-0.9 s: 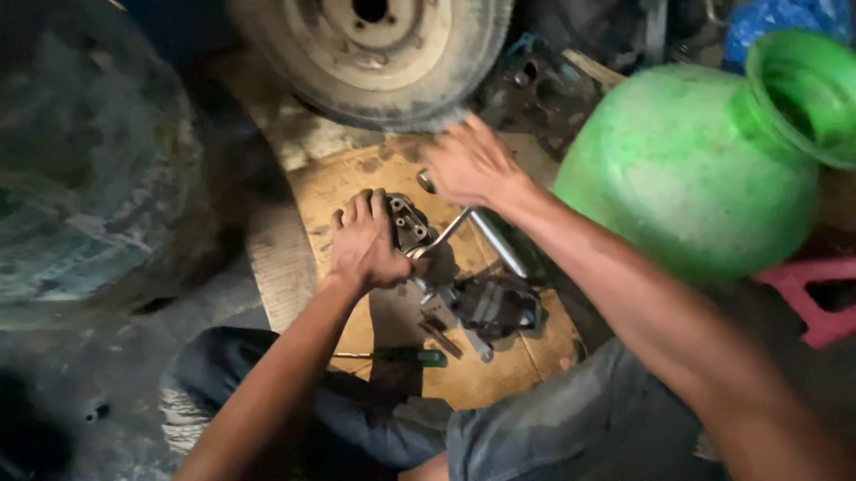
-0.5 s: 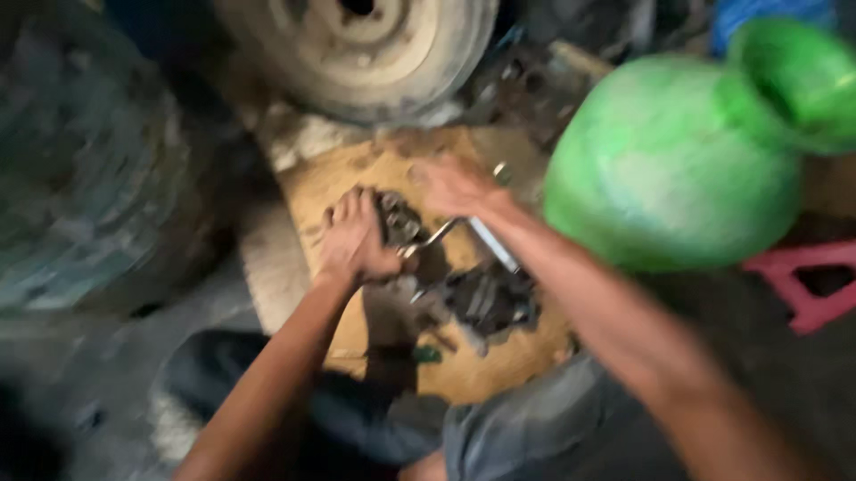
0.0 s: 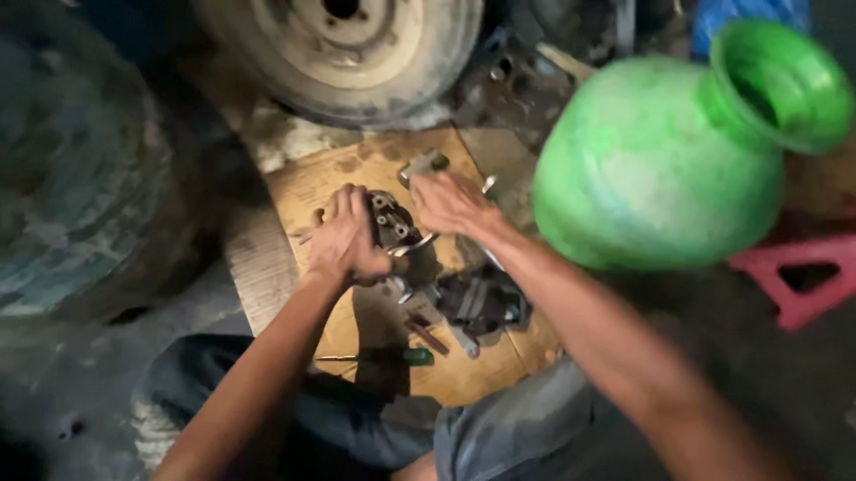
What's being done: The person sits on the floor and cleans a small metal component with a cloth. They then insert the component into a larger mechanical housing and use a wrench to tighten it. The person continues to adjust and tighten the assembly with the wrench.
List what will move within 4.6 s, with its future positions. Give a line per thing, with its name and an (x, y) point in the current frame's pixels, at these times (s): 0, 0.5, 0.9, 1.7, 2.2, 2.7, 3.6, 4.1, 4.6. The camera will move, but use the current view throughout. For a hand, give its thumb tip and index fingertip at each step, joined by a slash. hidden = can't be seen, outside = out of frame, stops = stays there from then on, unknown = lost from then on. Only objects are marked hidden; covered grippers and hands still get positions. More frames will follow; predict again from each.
silver open-ended wrench: (441, 230) (451, 221) (454, 224) (475, 234) (443, 200) (450, 214) (455, 225) (456, 229) (448, 226)
left hand: (404, 259)/(362, 179) (405, 255)/(363, 178) (410, 257)/(364, 174) (383, 202)/(366, 178) (383, 204)/(363, 179) (386, 204)/(362, 179) (399, 212)/(345, 194) stops
right hand: (433, 197)/(438, 199) (430, 219)/(454, 226) (429, 218)/(453, 226) (446, 252)/(453, 241) (424, 235)/(428, 222) (425, 244)/(434, 233) (433, 263)/(477, 233) (426, 264)/(467, 238) (417, 264)/(438, 224)

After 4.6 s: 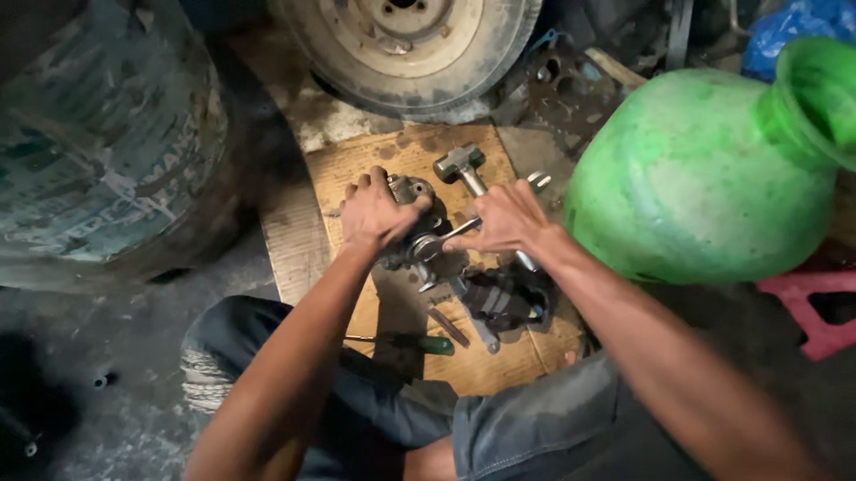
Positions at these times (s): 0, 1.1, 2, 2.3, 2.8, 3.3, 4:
dark crumpled cloth: (504, 297) (505, 278) (554, 274) (571, 273) stops
flat grey metal strip: (483, 330) (483, 330) (483, 330) hidden hidden hidden (436, 252)
left hand: (428, 203)/(380, 178) (373, 268)/(346, 215) (419, 269)/(363, 244) (412, 284)/(345, 229) (415, 271)/(397, 184) (416, 269)/(401, 185) (427, 263)/(397, 182)
right hand: (446, 255)/(467, 219) (496, 263)/(486, 255) (529, 275)/(529, 257) (466, 310)/(470, 288) (468, 269)/(467, 258) (450, 245)/(458, 253) (451, 256)/(466, 265)

